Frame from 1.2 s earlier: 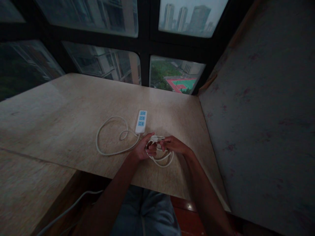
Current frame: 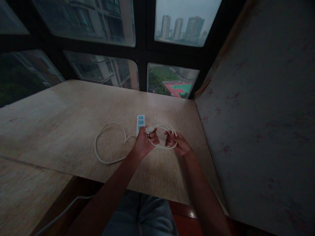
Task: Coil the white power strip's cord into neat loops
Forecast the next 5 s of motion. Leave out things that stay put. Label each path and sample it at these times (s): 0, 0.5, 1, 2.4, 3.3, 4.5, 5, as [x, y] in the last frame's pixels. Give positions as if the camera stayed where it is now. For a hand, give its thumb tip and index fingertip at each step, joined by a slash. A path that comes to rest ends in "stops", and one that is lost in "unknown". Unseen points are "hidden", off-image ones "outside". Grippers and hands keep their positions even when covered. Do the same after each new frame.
white power strip with cord: [159, 136] [165, 142] [171, 138] [158, 120] [154, 123] [28, 112] [88, 133]
left hand: [149, 126]/[155, 129] [161, 133]/[166, 139] [168, 123]/[165, 137] [150, 103]/[154, 105] [140, 112]/[144, 116] outside [59, 140]/[59, 140]
right hand: [170, 134]/[165, 134] [173, 132]/[172, 138] [185, 127]/[175, 135] [173, 129]/[171, 130] [173, 128]/[168, 128] [183, 127]/[184, 125] [189, 132]/[190, 130]

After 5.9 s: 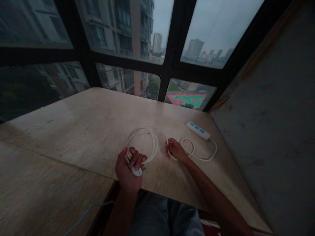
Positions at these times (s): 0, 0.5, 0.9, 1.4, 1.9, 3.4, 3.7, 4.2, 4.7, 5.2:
white power strip with cord: [147, 146] [162, 137] [170, 136] [171, 132] [170, 135] [180, 153] [183, 157] [185, 159] [182, 159] [181, 159]
left hand: [128, 148]/[133, 154] [153, 138]/[157, 151] [158, 138]/[168, 146] [166, 137]/[175, 136] [169, 137]/[164, 134] [182, 151]/[176, 146] [181, 152]/[179, 153] [175, 151]/[177, 157] [160, 149]/[168, 164] [160, 151]/[169, 166]
right hand: [165, 145]/[165, 145] [174, 141]/[172, 142] [175, 145]/[174, 140] [178, 139]/[177, 133] [178, 135]/[175, 133] [179, 147]/[175, 143] [183, 150]/[177, 144] [188, 153]/[178, 143] [184, 151]/[177, 146] [190, 159]/[175, 148]

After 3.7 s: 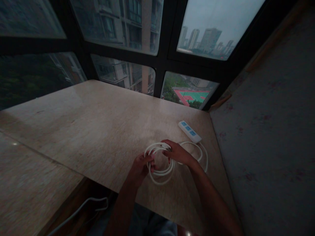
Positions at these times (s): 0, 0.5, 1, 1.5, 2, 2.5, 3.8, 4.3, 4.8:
white power strip with cord: [160, 161] [161, 164] [156, 163] [155, 164] [146, 160] [144, 161] [146, 161] [140, 158] [141, 158]
left hand: [156, 156]/[156, 156] [151, 154]/[151, 161] [135, 150]/[139, 168] [134, 153]/[140, 170] [123, 151]/[125, 170] [122, 154]/[126, 170] [128, 151]/[129, 171] [117, 155]/[120, 171] [117, 156]/[123, 173]
right hand: [163, 153]/[159, 145] [166, 157]/[159, 145] [159, 155]/[156, 149] [163, 165]/[153, 150] [161, 163]/[159, 165] [166, 155]/[158, 151] [159, 145]/[157, 142] [159, 157]/[157, 154] [152, 153]/[154, 156]

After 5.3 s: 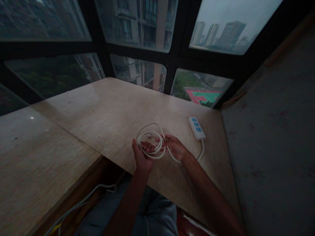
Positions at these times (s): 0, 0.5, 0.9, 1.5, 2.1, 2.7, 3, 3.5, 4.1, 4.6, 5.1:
white power strip with cord: [154, 142] [157, 138] [161, 142] [166, 154] [161, 150] [164, 151] [165, 155] [161, 151] [150, 141] [134, 129] [123, 132]
left hand: [134, 137]/[142, 149] [143, 138]/[151, 139] [147, 136]/[150, 136] [160, 151]/[157, 153] [146, 139]/[148, 142] [156, 144]/[150, 138] [166, 156]/[166, 146] [164, 141]/[159, 144] [144, 126]/[141, 135] [114, 115]/[118, 125] [101, 124]/[104, 132]
right hand: [162, 144]/[160, 137] [165, 138]/[164, 133] [165, 138]/[164, 137] [167, 149]/[162, 145] [167, 150]/[164, 139] [169, 147]/[164, 142] [166, 151]/[161, 147] [166, 148]/[162, 132] [167, 146]/[173, 128] [169, 145]/[169, 145] [196, 128]/[195, 130]

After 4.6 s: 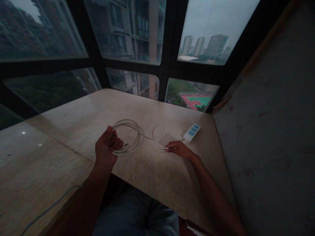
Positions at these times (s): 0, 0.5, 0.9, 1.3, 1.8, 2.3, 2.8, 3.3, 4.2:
white power strip with cord: [130, 137] [119, 141] [106, 142] [103, 145] [90, 143] [131, 148] [147, 152] [158, 154] [164, 156]
left hand: [111, 126]/[115, 134] [98, 135]/[101, 142] [82, 138]/[87, 145] [78, 140]/[84, 146] [49, 146]/[67, 150] [108, 135]/[115, 144] [137, 142]/[138, 150] [144, 150]/[150, 153] [153, 159]/[156, 157]
right hand: [165, 150]/[165, 151] [189, 132]/[189, 134] [192, 130]/[190, 134] [195, 129]/[194, 135] [186, 142]/[187, 147] [160, 152]/[157, 137] [167, 143]/[159, 138] [162, 139]/[161, 142] [168, 139]/[171, 141]

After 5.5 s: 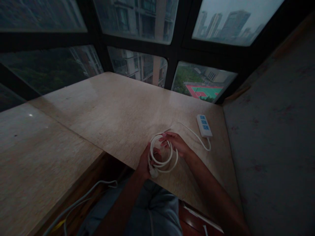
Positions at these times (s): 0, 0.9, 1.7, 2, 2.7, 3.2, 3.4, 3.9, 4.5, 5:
left hand: [150, 143]/[158, 153] [139, 143]/[143, 156] [144, 144]/[150, 151] [147, 149]/[151, 147] [151, 149]/[154, 149] [153, 151]/[151, 145] [151, 150]/[151, 144] [149, 150]/[152, 144] [142, 142]/[151, 149] [147, 146]/[151, 164]
right hand: [162, 135]/[161, 137] [166, 140]/[162, 135] [167, 139]/[163, 134] [168, 139]/[163, 134] [167, 137]/[164, 133] [167, 137]/[164, 132] [166, 139]/[163, 135] [163, 141]/[163, 138] [165, 138]/[162, 133] [169, 131]/[166, 124]

